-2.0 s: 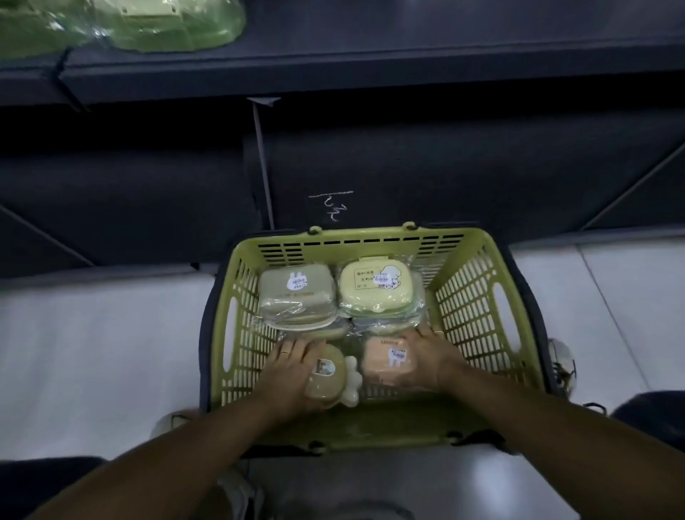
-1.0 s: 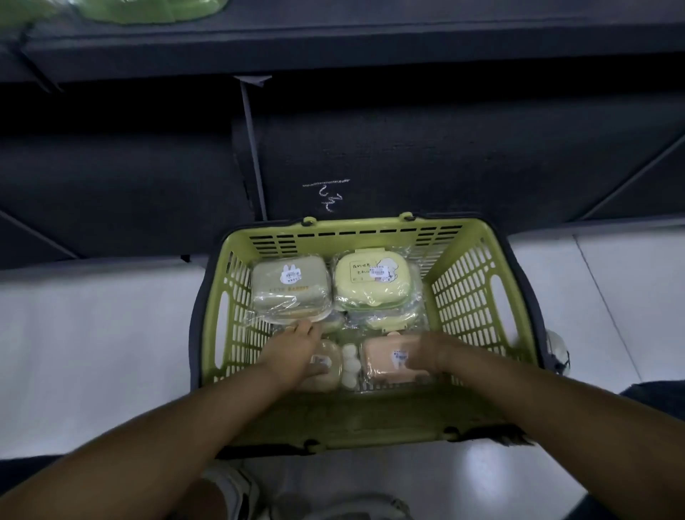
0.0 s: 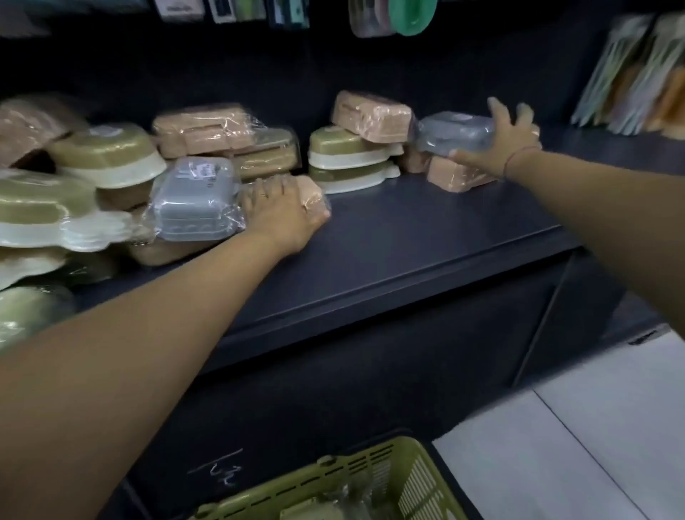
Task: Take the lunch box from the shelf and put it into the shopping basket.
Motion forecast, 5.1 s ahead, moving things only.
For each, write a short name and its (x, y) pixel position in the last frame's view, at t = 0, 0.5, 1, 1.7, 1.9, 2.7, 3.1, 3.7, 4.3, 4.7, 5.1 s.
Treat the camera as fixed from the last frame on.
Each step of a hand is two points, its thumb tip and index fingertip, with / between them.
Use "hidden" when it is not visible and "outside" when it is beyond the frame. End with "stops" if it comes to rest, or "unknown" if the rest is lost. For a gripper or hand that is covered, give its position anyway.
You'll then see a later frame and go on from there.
wrapped pink box: (294, 201) (317, 220) outside outside outside outside outside outside outside hidden hidden
wrapped gray-blue box: (457, 134) (471, 143) (408, 313) outside outside outside stops
wrapped pink box: (372, 116) (372, 116) (372, 116) (372, 116) (372, 116) (372, 116) (372, 116) (370, 109) outside outside outside
wrapped pink box: (460, 174) (460, 174) (460, 174) (460, 174) (460, 174) (460, 174) (466, 165) (443, 174) (403, 320) outside outside
left hand: (325, 209)/(286, 174) (352, 237)/(302, 190) outside/(261, 433) outside outside outside (370, 179)/(341, 128) (397, 119)/(359, 84) outside outside outside
right hand: (448, 153)/(489, 101) (465, 160)/(505, 120) (416, 406)/(430, 289) outside outside outside (464, 169)/(493, 137) (436, 184)/(459, 160) (416, 370)/(426, 280) outside outside

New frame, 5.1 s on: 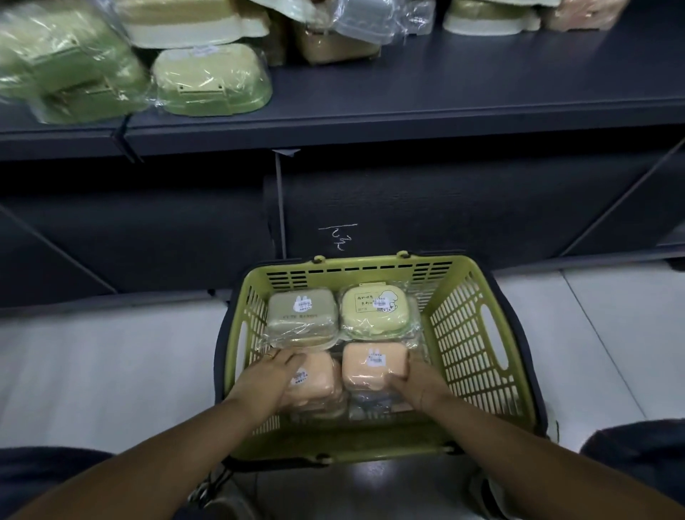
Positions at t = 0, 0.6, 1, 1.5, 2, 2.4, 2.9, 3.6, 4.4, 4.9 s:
olive carrot-shaped box with white base: outside outside outside outside outside (578, 40) (616, 160) (445, 319) (444, 309) (444, 309)
olive carrot-shaped box with white base: (490, 18) (490, 18) (490, 18) (490, 18) (503, 11) (506, 21) (423, 119) (332, 311) (430, 354) (467, 347)
left hand: (301, 396)/(307, 347) (312, 371)/(319, 338) (427, 94)/(421, 85) (499, 17)/outside (509, 22)/outside (514, 30)/outside (430, 155)/(387, 93) (333, 333)/(300, 292) (401, 408)/(383, 334) (356, 418)/(361, 364)
right hand: (384, 377)/(399, 360) (383, 372)/(396, 360) (485, 57)/(480, 68) outside outside (559, 41)/(612, 13) (608, 190)/(637, 120) (458, 323)/(452, 290) (456, 328)/(453, 317) (480, 320)/(482, 300)

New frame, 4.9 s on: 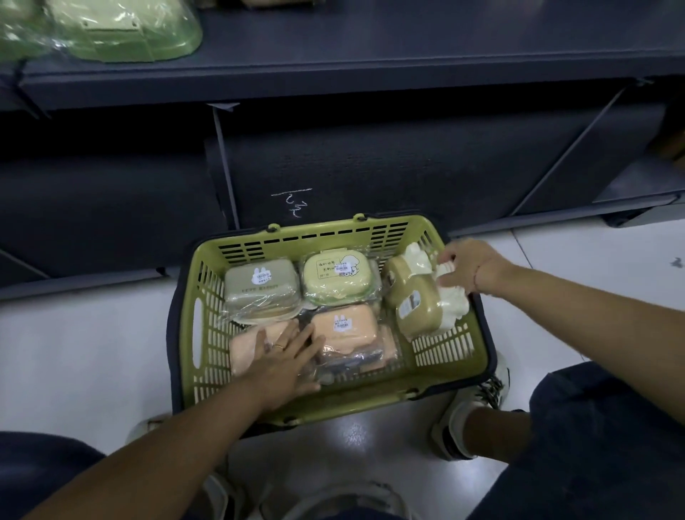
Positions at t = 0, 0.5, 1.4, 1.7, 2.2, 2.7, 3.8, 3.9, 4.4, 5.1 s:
olive carrot-shaped box with white base: (426, 307) (416, 323) (422, 316) stops
wrapped pink box: outside outside outside outside outside outside (381, 92) (368, 213) (342, 327) (334, 324)
wrapped gray-blue box: outside outside outside outside outside outside (272, 196) (266, 285) (276, 340) (259, 336)
left hand: (322, 383)/(324, 332) (326, 388)/(332, 337) (444, 45)/outside (448, 55)/(430, 25) (448, 60)/(434, 16) outside (281, 250)/(253, 151) (277, 329)/(265, 242) (279, 370)/(290, 314) (273, 200)/(262, 166)
right hand: (436, 279)/(438, 260) (431, 299)/(425, 283) outside outside outside (425, 10)/outside (381, 158)/(397, 67) (370, 258)/(373, 181) (342, 354)/(368, 282) (307, 259)/(328, 229)

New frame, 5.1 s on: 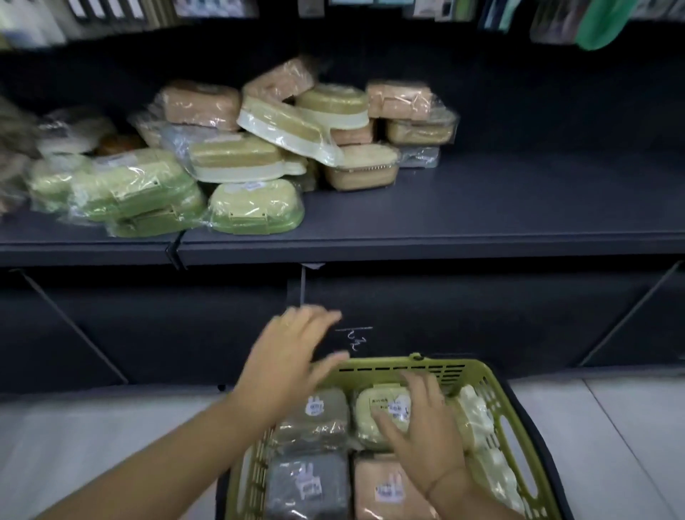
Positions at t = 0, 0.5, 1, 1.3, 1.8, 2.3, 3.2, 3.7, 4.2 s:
wrapped light green box: (255, 207) (270, 212) (285, 220) (290, 239) (316, 405) (315, 406) (303, 403) stops
tan box with ridged cream lid: (362, 166) (355, 169) (397, 193) (419, 208) (421, 337) (394, 394) (388, 395) stops
olive carrot-shaped box with white base: (242, 159) (242, 159) (242, 159) (242, 159) (242, 159) (242, 159) (274, 175) (289, 202) (326, 461)
olive carrot-shaped box with white base: (287, 129) (287, 129) (287, 129) (287, 129) (287, 129) (287, 129) (357, 210) (406, 225) (478, 375)
left hand: (347, 355)/(339, 319) (292, 230)/(263, 190) (302, 242)/(278, 197) (308, 271)/(285, 205) (330, 470)/(318, 369) (319, 415)/(315, 398) (298, 197)/(270, 138) (307, 246)/(266, 167) outside/(334, 411)
right hand: (369, 410)/(389, 376) (348, 185)/(369, 142) (388, 215)/(409, 189) (409, 218)/(432, 186) (428, 386)/(437, 317) (394, 423)/(413, 367) (321, 194)/(375, 170) (385, 226)/(413, 197) (470, 418)/(491, 357)

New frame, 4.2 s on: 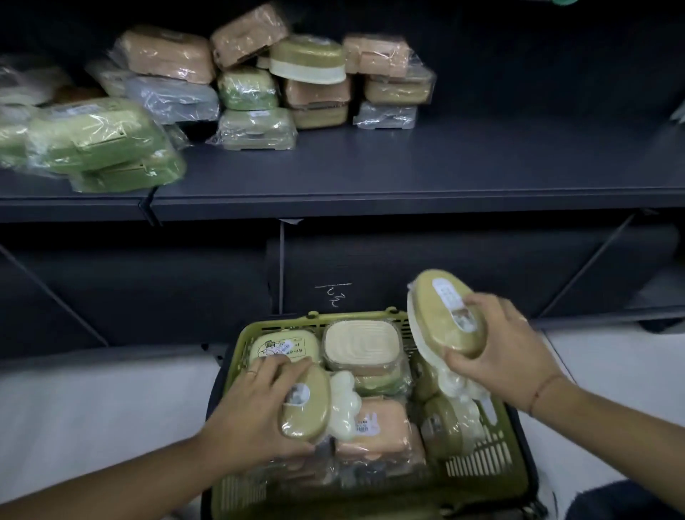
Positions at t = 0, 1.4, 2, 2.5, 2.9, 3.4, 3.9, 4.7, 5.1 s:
olive carrot-shaped box with white base: (308, 402) (289, 412) stops
olive carrot-shaped box with white base: (447, 322) (433, 365) stops
wrapped gray-green box: (256, 129) (256, 129) (270, 131) (279, 150) (311, 350) (301, 500) (307, 500) (302, 495) hidden
wrapped pink box: (377, 55) (377, 55) (368, 53) (414, 51) (420, 319) (386, 488) stops
left hand: (321, 454)/(314, 355) (303, 156)/(288, 145) (284, 146)/(272, 110) (289, 164)/(268, 123) (312, 390)/(313, 314) (309, 512)/(299, 480) outside/(309, 495) (320, 463)/(308, 468) (329, 141)/(328, 129)
right hand: (438, 352)/(458, 299) (387, 134)/(406, 110) (359, 69)/(383, 42) (402, 76)/(449, 36) (427, 359)/(438, 298) (391, 489)/(395, 464) (393, 470)/(415, 467) (387, 447)/(404, 447) (402, 133)/(408, 125)

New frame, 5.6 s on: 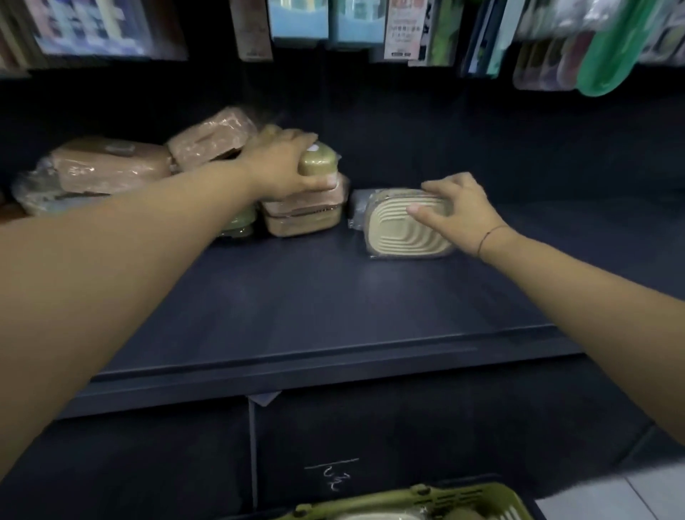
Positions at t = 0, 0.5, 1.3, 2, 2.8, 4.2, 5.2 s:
olive carrot-shaped box with white base: (310, 161) (304, 181) outside outside outside hidden hidden
tan box with ridged cream lid: (410, 224) (413, 245) outside outside outside hidden outside
wrapped pink box: (306, 197) (306, 197) (306, 197) (306, 197) (306, 197) (323, 220) outside
wrapped gray-blue box: (362, 207) (362, 207) (362, 207) (362, 207) hidden (379, 210) outside
left hand: (341, 185)/(310, 135) (277, 225)/(319, 146) outside outside outside (335, 257)/(320, 185) outside
right hand: (409, 207)/(421, 185) (432, 239)/(436, 220) outside outside outside (373, 225)/(394, 179) outside

